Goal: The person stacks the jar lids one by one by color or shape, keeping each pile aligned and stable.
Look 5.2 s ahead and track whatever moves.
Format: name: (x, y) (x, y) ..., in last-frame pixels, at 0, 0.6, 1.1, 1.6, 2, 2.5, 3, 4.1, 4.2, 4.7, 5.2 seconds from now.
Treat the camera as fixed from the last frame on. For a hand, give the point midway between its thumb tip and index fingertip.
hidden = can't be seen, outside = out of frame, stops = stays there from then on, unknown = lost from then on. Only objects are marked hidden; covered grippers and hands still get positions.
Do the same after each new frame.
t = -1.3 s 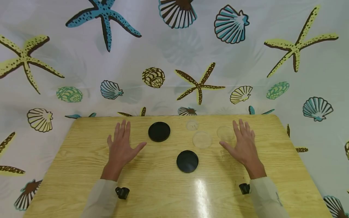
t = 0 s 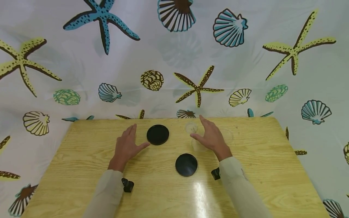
left hand: (137, 131) (140, 132) (142, 133) (144, 133) (145, 133) (146, 134) (147, 134) (146, 133) (146, 133) (146, 134) (147, 137)
right hand: (184, 123) (170, 126) (160, 129) (158, 131) (157, 132) (157, 133) (157, 133) (156, 132) (156, 132) (157, 133) (158, 135)

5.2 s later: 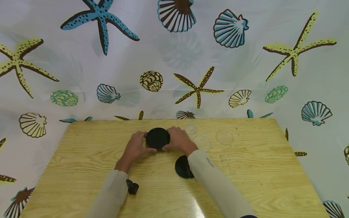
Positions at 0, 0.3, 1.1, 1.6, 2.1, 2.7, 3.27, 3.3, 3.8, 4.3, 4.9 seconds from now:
larger black jar lid: (158, 139) (158, 141) (159, 148) (160, 154) (159, 160) (159, 164) (160, 169) (160, 169) stops
left hand: (146, 138) (146, 140) (146, 147) (147, 151) (146, 156) (146, 160) (147, 165) stops
right hand: (157, 136) (157, 138) (158, 144) (159, 149) (159, 155) (159, 159) (159, 163) stops

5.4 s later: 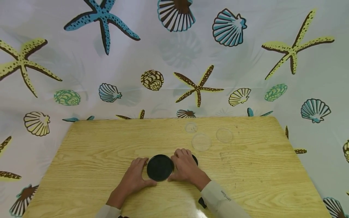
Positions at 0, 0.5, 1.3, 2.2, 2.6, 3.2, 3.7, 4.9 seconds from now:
left hand: (147, 163) (150, 160) (160, 156) (168, 157) (169, 158) stops
right hand: (161, 164) (165, 158) (176, 157) (183, 157) stops

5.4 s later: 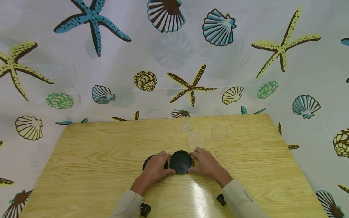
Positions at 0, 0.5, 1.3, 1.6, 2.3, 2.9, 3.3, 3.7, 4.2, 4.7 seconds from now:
smaller black jar lid: (181, 162) (178, 163) (173, 164) (172, 163) (164, 163) (159, 164) (157, 165) stops
left hand: (165, 159) (162, 159) (158, 160) (156, 160) (149, 161) (144, 162) (142, 163) (141, 164) stops
right hand: (178, 158) (176, 159) (171, 159) (169, 158) (163, 158) (158, 159) (156, 160) stops

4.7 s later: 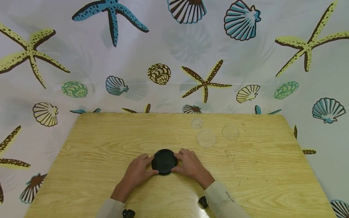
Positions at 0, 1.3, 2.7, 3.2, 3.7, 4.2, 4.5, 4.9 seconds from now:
smaller black jar lid: (165, 160) (166, 162) (177, 169) stops
left hand: (150, 159) (150, 159) (154, 155) (159, 147) (163, 142) (164, 140) (168, 139) (173, 137)
right hand: (164, 156) (164, 157) (167, 152) (170, 148) (174, 144) (177, 141) (181, 138) (188, 136)

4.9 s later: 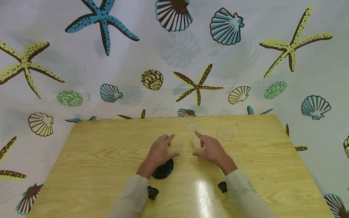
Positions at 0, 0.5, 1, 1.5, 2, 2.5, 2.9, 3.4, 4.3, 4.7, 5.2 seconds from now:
left hand: (168, 140) (173, 138) (178, 136) (181, 137) (184, 137) (184, 142) (185, 142) stops
right hand: (183, 139) (188, 137) (192, 136) (196, 135) stops

